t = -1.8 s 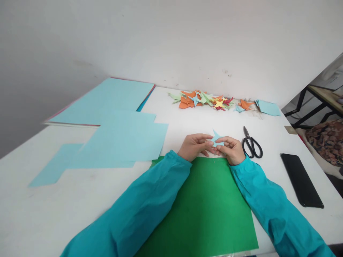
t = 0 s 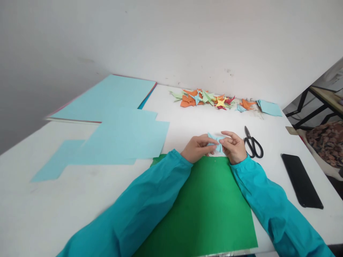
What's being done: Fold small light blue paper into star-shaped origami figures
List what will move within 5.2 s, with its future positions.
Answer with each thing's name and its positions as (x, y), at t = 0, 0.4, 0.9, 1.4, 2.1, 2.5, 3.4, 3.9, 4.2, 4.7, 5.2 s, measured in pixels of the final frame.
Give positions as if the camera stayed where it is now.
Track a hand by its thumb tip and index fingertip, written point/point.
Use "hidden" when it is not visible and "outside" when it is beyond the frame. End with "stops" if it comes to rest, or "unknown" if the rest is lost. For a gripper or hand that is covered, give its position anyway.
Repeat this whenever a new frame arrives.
left hand: (218, 149)/(219, 139) (219, 153)/(219, 145) (217, 149)/(218, 145) (216, 143)/(215, 145) (215, 140)/(216, 140) (214, 141)/(213, 138) (219, 144)/(216, 143) stops
right hand: (220, 142)/(221, 133) (219, 145)/(220, 132) (218, 145)/(218, 140) (217, 145)/(218, 141) (216, 145)/(218, 141) (213, 147)/(215, 144) (216, 143)/(219, 143) stops

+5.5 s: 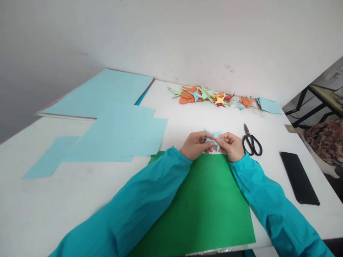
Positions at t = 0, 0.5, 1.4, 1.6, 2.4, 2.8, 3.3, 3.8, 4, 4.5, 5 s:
left hand: (218, 144)/(216, 140) (219, 145)/(216, 141) (218, 145)/(216, 138) (217, 145)/(215, 137) (215, 142)/(213, 136) (218, 146)/(215, 139) (216, 141)/(214, 136) (213, 136)/(215, 131) (215, 139)/(215, 137) (215, 139)/(214, 135) (217, 141)/(215, 139)
right hand: (216, 140)/(219, 140) (214, 144)/(219, 137) (215, 145)/(219, 132) (215, 145)/(218, 131) (217, 143)/(218, 127) (215, 146)/(215, 131) (218, 142)/(218, 131) (217, 139)/(218, 136) (217, 142)/(218, 139) stops

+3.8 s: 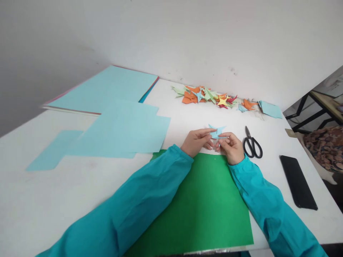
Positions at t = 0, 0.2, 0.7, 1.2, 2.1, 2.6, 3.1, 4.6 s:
left hand: (215, 137)/(216, 132) (217, 140)/(217, 138) (217, 140)/(216, 136) (218, 142)/(217, 140) (217, 141)/(217, 141) (217, 141)/(217, 141) (216, 140)/(216, 139) (218, 140)/(215, 138)

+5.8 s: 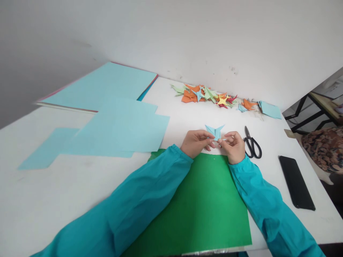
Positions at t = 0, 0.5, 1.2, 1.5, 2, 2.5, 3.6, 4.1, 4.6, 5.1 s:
left hand: (217, 141)/(214, 139) (219, 143)/(213, 140) (218, 142)/(215, 138) (216, 136)/(214, 133) (218, 143)/(215, 136) (218, 141)/(216, 135) (218, 142)/(214, 130) (218, 144)/(214, 133) (217, 144)/(213, 129) (216, 140)/(212, 137)
right hand: (218, 140)/(225, 137) (220, 140)/(223, 136) (218, 140)/(219, 144) (219, 139)/(220, 143) (215, 144)/(218, 147) (216, 145)/(219, 148) (217, 143)/(216, 148) (218, 145)/(215, 150) (216, 144)/(215, 148) (219, 143)/(222, 143)

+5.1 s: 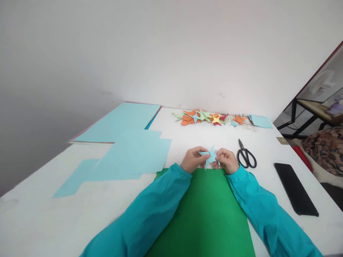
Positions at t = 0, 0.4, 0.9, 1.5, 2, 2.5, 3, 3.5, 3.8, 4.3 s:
left hand: (211, 155)/(208, 152) (213, 155)/(209, 154) (213, 166)/(212, 145) (213, 163)/(216, 155) (212, 153)/(210, 159) (211, 152)/(211, 154) (210, 151)/(210, 155) (210, 150)/(210, 154) stops
right hand: (214, 157)/(217, 157) (212, 156)/(214, 156) (215, 153)/(216, 152) (212, 157)/(214, 157) (210, 159)/(212, 158) (211, 158)/(215, 153) (210, 157)/(213, 156) (211, 155)/(212, 162) (214, 153)/(214, 156) (213, 154)/(213, 159)

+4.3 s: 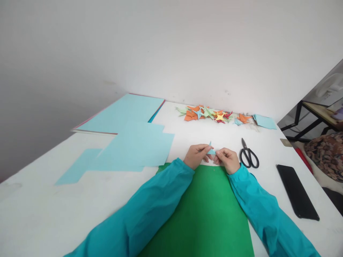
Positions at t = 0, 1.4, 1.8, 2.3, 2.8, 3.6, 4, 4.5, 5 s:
left hand: (213, 147)/(214, 149) (218, 160)/(215, 156) (217, 157)/(212, 158) (215, 153)/(213, 156) (215, 153)/(212, 155) (214, 149)/(213, 152) (216, 155)/(213, 156) (215, 153)/(212, 154) (208, 143)/(207, 152)
right hand: (216, 152)/(216, 157) (218, 152)/(219, 153) (214, 155)/(218, 155) (213, 155)/(217, 163) (215, 154)/(216, 161) (216, 152)/(216, 160) (211, 157)/(215, 166) (210, 158)/(216, 166) (208, 161)/(214, 168)

